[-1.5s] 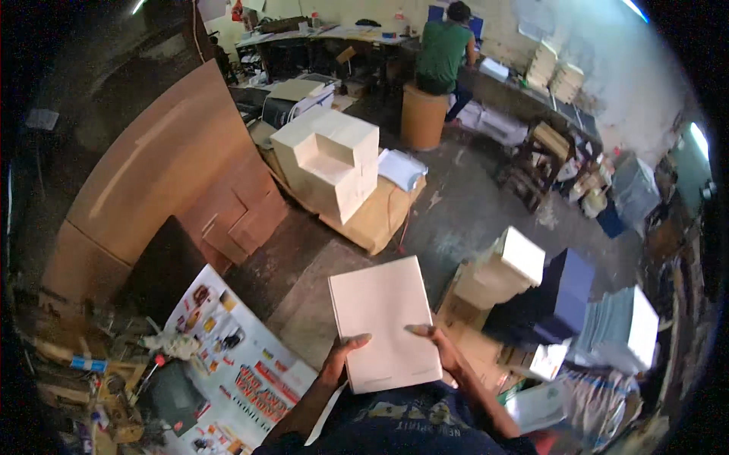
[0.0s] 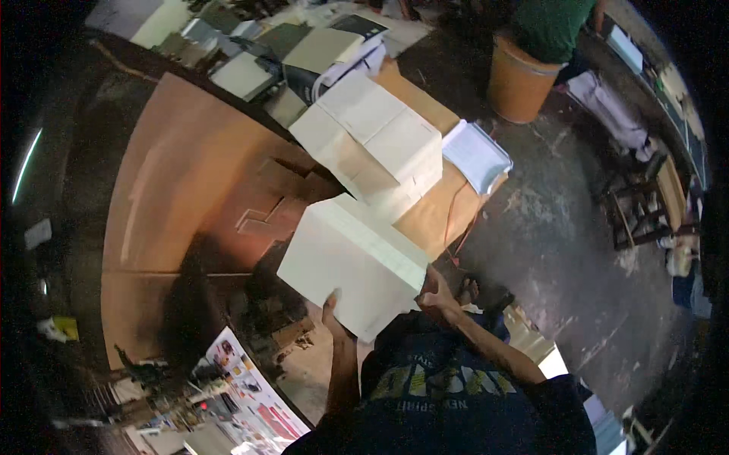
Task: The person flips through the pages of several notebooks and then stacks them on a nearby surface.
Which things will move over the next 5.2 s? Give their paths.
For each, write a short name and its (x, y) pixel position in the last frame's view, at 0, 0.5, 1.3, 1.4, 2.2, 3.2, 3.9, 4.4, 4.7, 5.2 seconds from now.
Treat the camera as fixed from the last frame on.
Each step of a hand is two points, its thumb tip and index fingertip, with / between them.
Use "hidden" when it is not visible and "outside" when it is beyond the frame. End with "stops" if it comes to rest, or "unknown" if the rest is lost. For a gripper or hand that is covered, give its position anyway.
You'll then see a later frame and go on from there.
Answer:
stack of cream notebooks: (353, 265) (346, 195) (358, 179) (356, 178) (353, 183) (379, 173) stops
left hand: (336, 290)/(348, 280) (327, 215)/(338, 214) (331, 189)/(341, 189) (326, 190)/(337, 189) (327, 190)/(340, 190) (336, 235)/(347, 234) (374, 239)/(377, 244) (363, 348)/(365, 346) (376, 387)/(380, 388) (378, 446)/(387, 446)
right hand: (413, 305)/(415, 255) (360, 218)/(378, 201) (369, 199)/(395, 203) (367, 198)/(395, 204) (400, 160)/(432, 164) (450, 131)/(452, 119) (460, 128)/(455, 121) (358, 199)/(366, 162) (349, 210)/(352, 177) (400, 328)/(402, 316)

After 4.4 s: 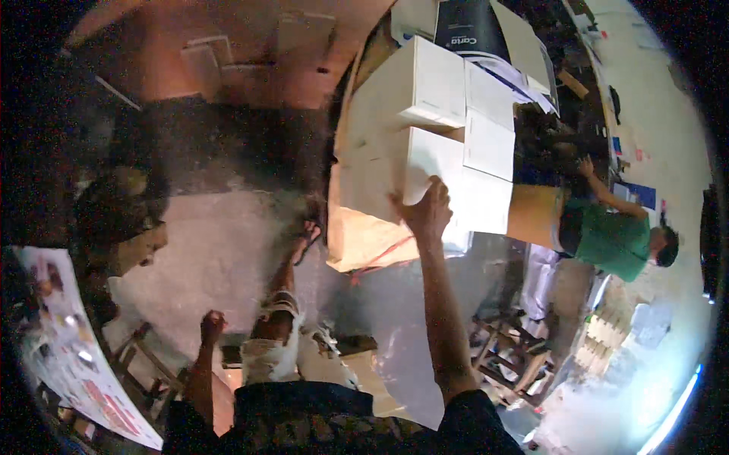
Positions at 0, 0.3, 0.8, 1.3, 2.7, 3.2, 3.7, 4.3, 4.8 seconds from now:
left hand: (220, 316)/(222, 314) (216, 366)/(218, 366) (202, 429)/(208, 428) (85, 441)/(87, 419) unknown
right hand: (389, 198)/(436, 176) (372, 201)/(415, 178) (292, 335)/(296, 320) (270, 311)/(275, 298) (221, 365)/(227, 357) (192, 401)/(197, 392) (89, 388)/(115, 395) (126, 454)/(112, 425) (153, 444)/(117, 406)

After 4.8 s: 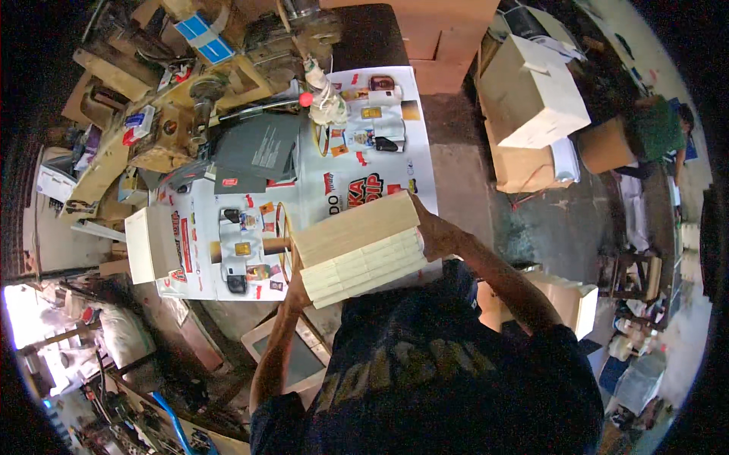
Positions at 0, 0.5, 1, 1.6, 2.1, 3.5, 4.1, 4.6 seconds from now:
stack of cream notebooks: (360, 249) (370, 262) (361, 263) (368, 257) (358, 267) (349, 241) (355, 228) (340, 229)
left hand: (331, 281)/(322, 249) (346, 289)/(334, 254) (342, 285)/(331, 247) (354, 295)/(323, 218) (292, 251)/(304, 230) (301, 261)/(313, 249) (341, 270)/(335, 221) (341, 260)/(342, 221)
right hand: (412, 267)/(400, 192) (434, 270)/(414, 206) (407, 284)/(374, 208) (384, 277)/(365, 228) (402, 219)/(395, 204) (396, 247)/(382, 199) (401, 266)/(382, 172) (375, 255)/(347, 172)

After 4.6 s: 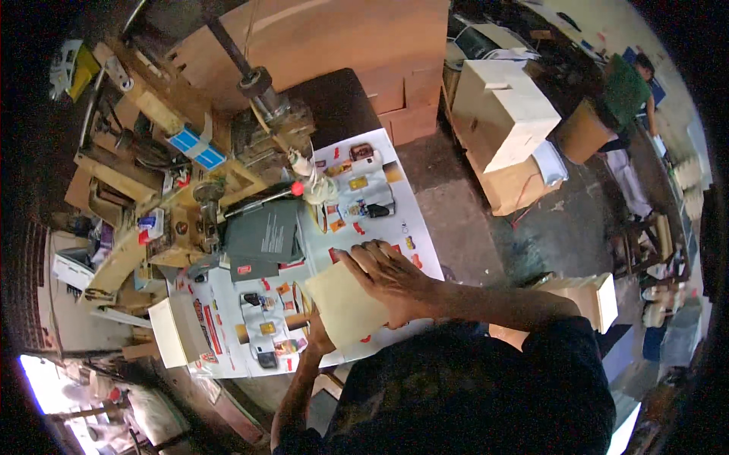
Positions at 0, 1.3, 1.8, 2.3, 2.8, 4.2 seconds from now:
stack of cream notebooks: (351, 300) (349, 318) (351, 317) (370, 311) (367, 317) (356, 302)
left hand: (358, 326)/(351, 291) (337, 361)/(297, 295) (342, 349)/(317, 300) (377, 344)/(345, 279) (354, 373)/(302, 298) (363, 354)/(345, 313)
right hand: (386, 317)/(344, 252) (391, 340)/(346, 283) (395, 328)/(356, 271) (395, 337)/(365, 272) (405, 336)/(377, 271) (409, 330)/(372, 267)

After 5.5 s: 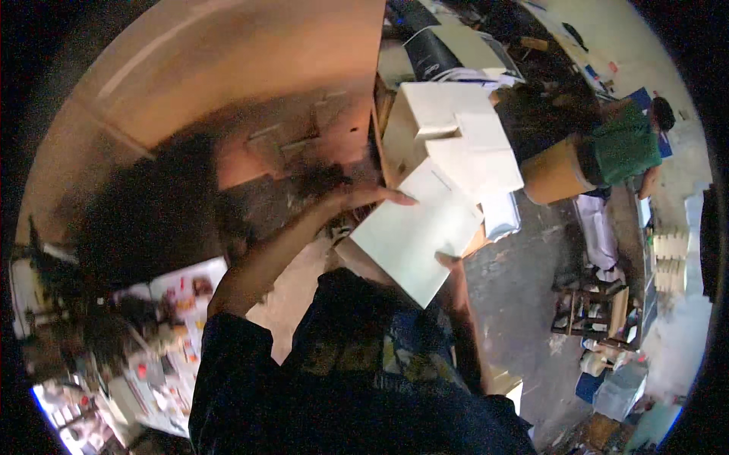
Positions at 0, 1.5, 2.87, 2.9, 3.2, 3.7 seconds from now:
stack of cream notebooks: (412, 231) (449, 118) (420, 100) stops
left hand: (417, 207)/(411, 202) (452, 86)/(440, 100) (416, 76)/(414, 91) (416, 76)/(415, 91) (415, 75)/(412, 89) (414, 82)/(411, 96)
right hand: (445, 255)/(433, 247) (463, 141)/(454, 141) (449, 122)/(431, 125) (447, 125)/(429, 128) (439, 117)/(429, 123) (443, 120)/(431, 124)

